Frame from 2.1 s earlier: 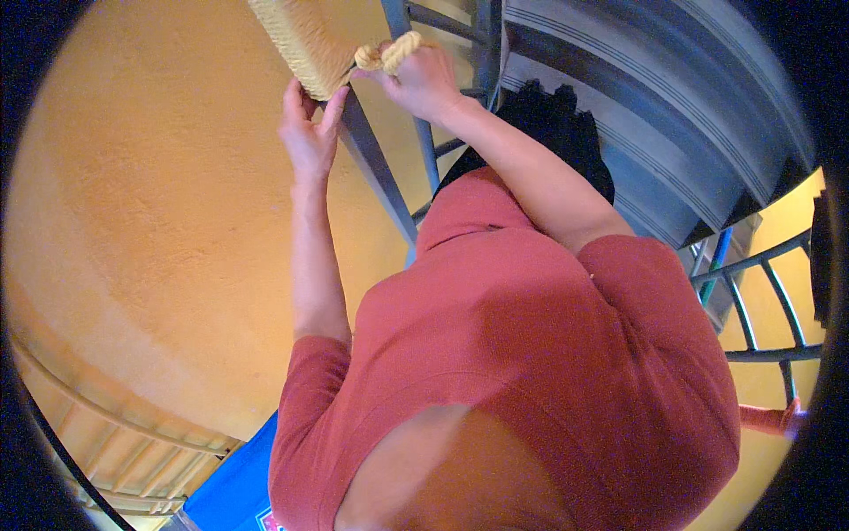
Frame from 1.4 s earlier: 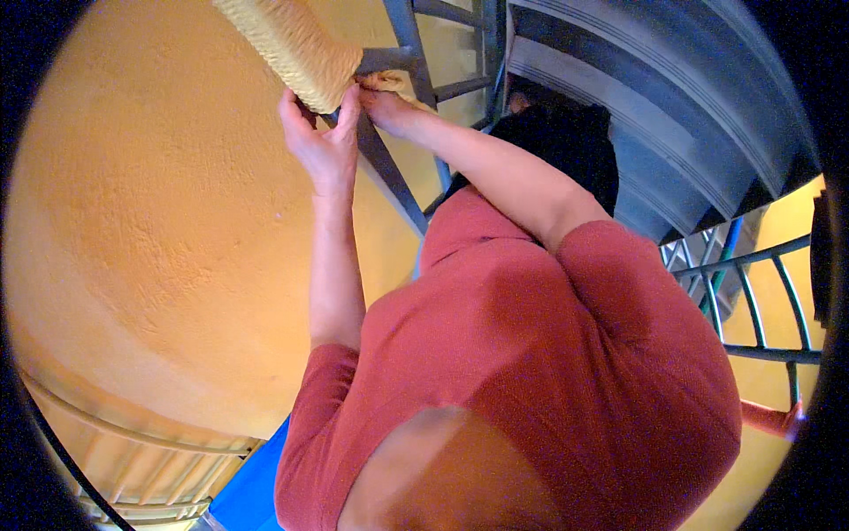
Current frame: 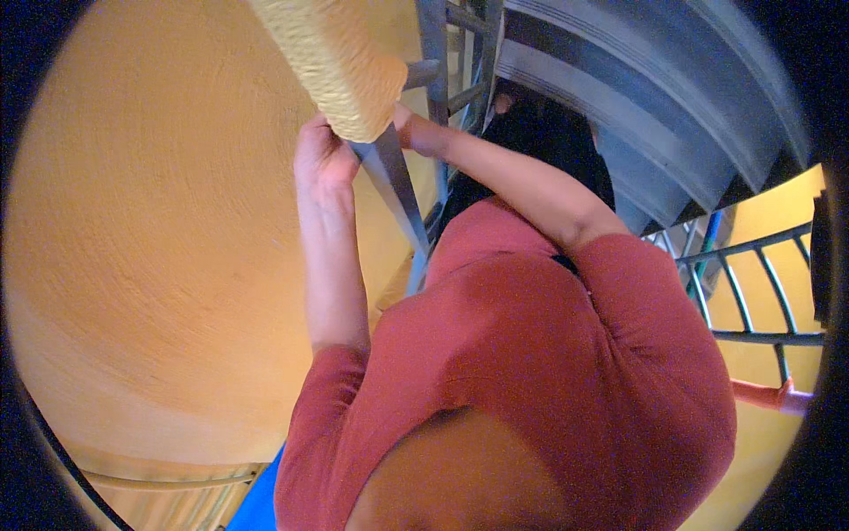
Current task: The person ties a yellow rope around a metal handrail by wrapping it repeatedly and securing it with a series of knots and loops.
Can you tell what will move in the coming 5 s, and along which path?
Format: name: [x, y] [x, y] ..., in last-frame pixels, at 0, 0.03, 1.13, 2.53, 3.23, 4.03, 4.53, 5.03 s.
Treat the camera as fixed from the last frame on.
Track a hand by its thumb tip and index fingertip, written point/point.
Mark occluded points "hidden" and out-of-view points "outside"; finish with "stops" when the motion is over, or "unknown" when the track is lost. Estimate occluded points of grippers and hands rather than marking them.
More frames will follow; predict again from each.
yellow twisted rope: [358, 122] [359, 123] [354, 93] [306, 104] [437, 159] [424, 128] [525, 67] [426, 118]
left hand: [330, 97]/[346, 84] [330, 98]/[344, 84] [323, 97]/[334, 89] [290, 140]/[331, 130] [527, 247]/[523, 228] [301, 156]/[305, 157] [478, 70]/[484, 53] [383, 144]/[398, 125]
right hand: [357, 124]/[348, 115] [363, 131]/[354, 121] [366, 104]/[370, 68] [338, 72]/[343, 82] [394, 109]/[397, 139] [428, 164]/[421, 138] [409, 87]/[408, 103] [433, 135]/[441, 150]

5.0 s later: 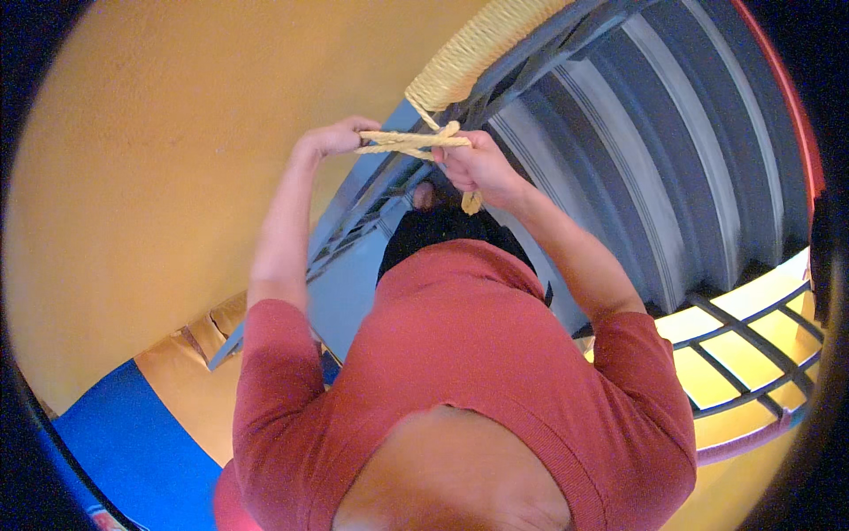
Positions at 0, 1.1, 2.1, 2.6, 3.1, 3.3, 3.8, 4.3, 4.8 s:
yellow twisted rope: [427, 139] [423, 137] [432, 156] [443, 144] [440, 146] [427, 153] [439, 144] [424, 130] [394, 133]
left hand: [367, 141]/[387, 137] [359, 157]/[367, 143] [422, 162]/[426, 126] [249, 252]/[243, 248] [418, 163]/[416, 148] [410, 164]/[400, 155] [398, 114]/[400, 98] [413, 123]/[403, 95] [349, 96]/[356, 111]
right hand: [443, 146]/[441, 158] [445, 140]/[444, 148] [428, 170]/[420, 166] [448, 160]/[441, 158] [442, 159]/[432, 158] [424, 182]/[421, 179] [455, 164]/[456, 143] [414, 144]/[423, 134] [383, 105]/[375, 91]

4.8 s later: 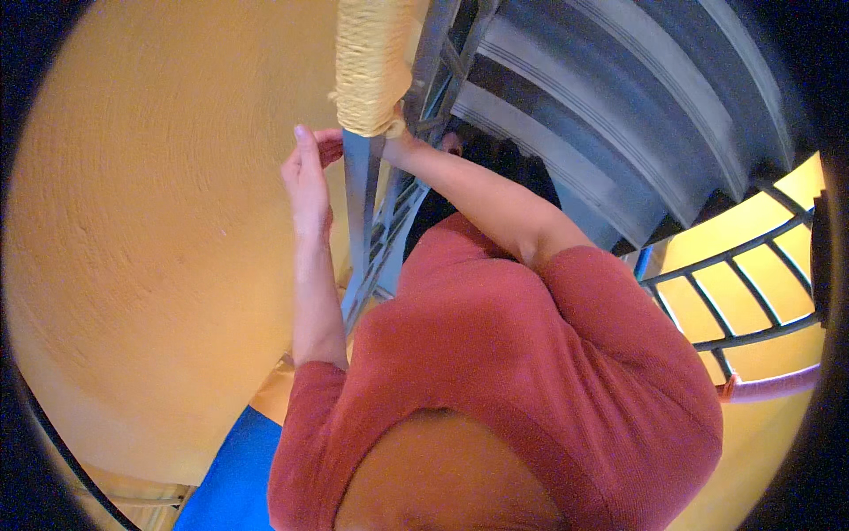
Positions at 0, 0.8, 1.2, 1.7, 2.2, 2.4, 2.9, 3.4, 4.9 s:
yellow twisted rope: [391, 125] [383, 85] [383, 66] [383, 116] [367, 117] [315, 109] [312, 137] [310, 148] [325, 169]
left hand: [320, 127]/[338, 131] [363, 94]/[370, 83] [372, 93]/[373, 82] [349, 88]/[348, 81] [342, 69]/[346, 64] [312, 59]/[325, 50] [292, 81]/[288, 95] [296, 86]/[299, 104] [301, 131]/[305, 131]

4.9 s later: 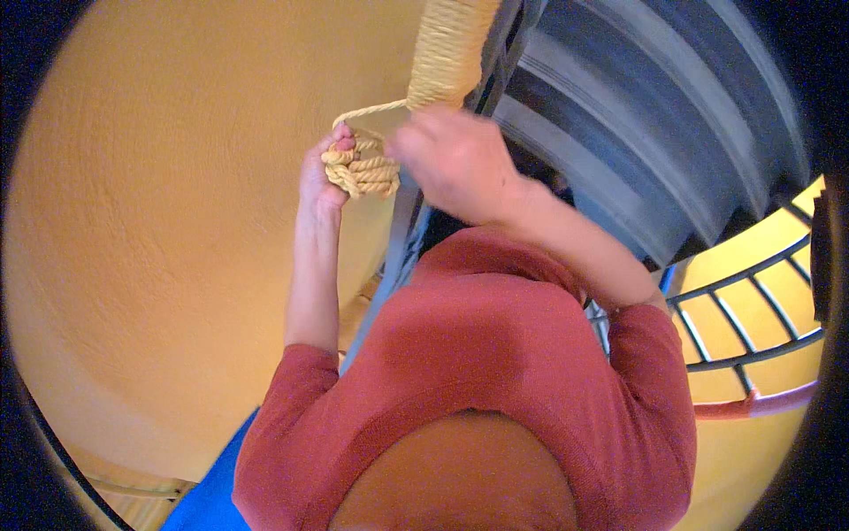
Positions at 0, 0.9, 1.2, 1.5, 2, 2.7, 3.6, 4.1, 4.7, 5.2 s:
yellow twisted rope: [359, 167] [470, 187] [521, 200] [519, 156] [517, 167] [535, 133] [425, 95] [420, 134] [381, 102] [420, 94]
left hand: [337, 126]/[342, 126] [484, 165]/[492, 184] [515, 149]/[525, 170] [505, 159]/[512, 160] [497, 172]/[504, 158] [453, 101]/[428, 73] [366, 99]/[373, 100] [397, 95]/[412, 111] [404, 100]/[415, 103] [403, 102]/[415, 90]
right hand: [410, 151]/[408, 145] [473, 115]/[467, 123] [514, 116]/[486, 161] [505, 175]/[490, 143] [469, 107]/[485, 127] [515, 88]/[526, 100] [413, 79]/[404, 71] [399, 98]/[388, 96] [415, 86]/[398, 81] [460, 116]/[450, 111]

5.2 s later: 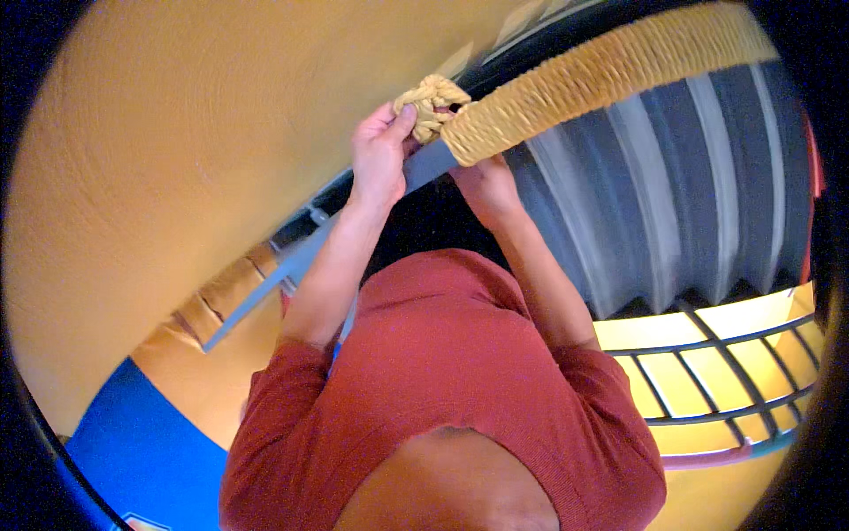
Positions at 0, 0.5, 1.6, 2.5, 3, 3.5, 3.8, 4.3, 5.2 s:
yellow twisted rope: [430, 106] [454, 103] [640, 328] [555, 258] [589, 257] [508, 282] [542, 285] [539, 273] [537, 142]
left hand: [414, 107]/[430, 100] [437, 111]/[454, 103] [468, 142]/[479, 127] [569, 335]/[569, 323] [461, 148]/[429, 115] [500, 156]/[475, 121] [477, 151]/[501, 132] [501, 124]/[491, 110] [471, 133]/[448, 102]
right hand: [454, 143]/[445, 133] [398, 81]/[419, 78] [758, 377]/[737, 394] [562, 272]/[551, 261] [597, 249]/[596, 234] [500, 319]/[505, 303] [521, 309]/[523, 300] [524, 281]/[519, 270] [527, 145]/[537, 151]

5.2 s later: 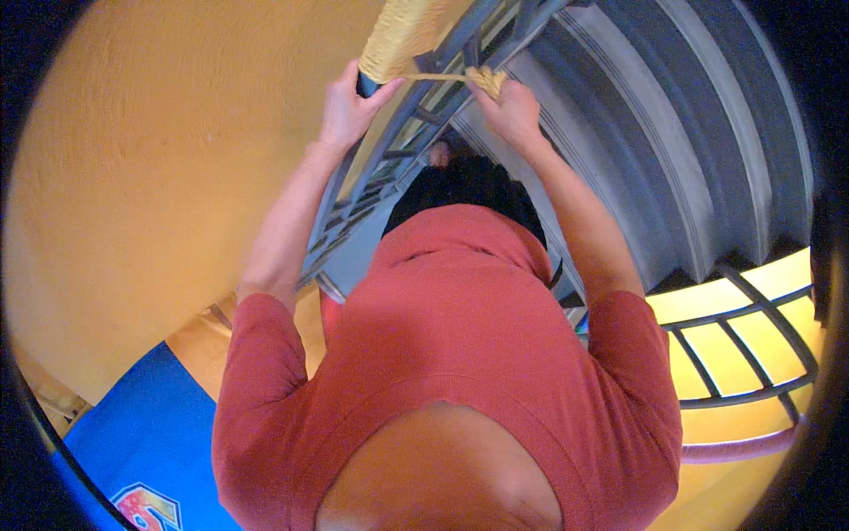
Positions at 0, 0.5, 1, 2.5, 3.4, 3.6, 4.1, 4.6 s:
yellow twisted rope: [484, 82] [419, 113] [427, 94] [344, 72] [377, 62] [356, 68] [375, 75] outside
left hand: [399, 82]/[377, 64] [399, 83]/[373, 68] [399, 93]/[375, 77] [383, 62]/[387, 68] [382, 57]/[385, 72] [377, 58]/[386, 63] [396, 58]/[389, 54] [385, 49]/[388, 49]
right hand: [469, 85]/[491, 93] [413, 80]/[416, 90] [399, 52]/[377, 54] [388, 43]/[353, 47] [399, 82]/[390, 72] [429, 124]/[427, 142] [349, 44]/[369, 55] outside

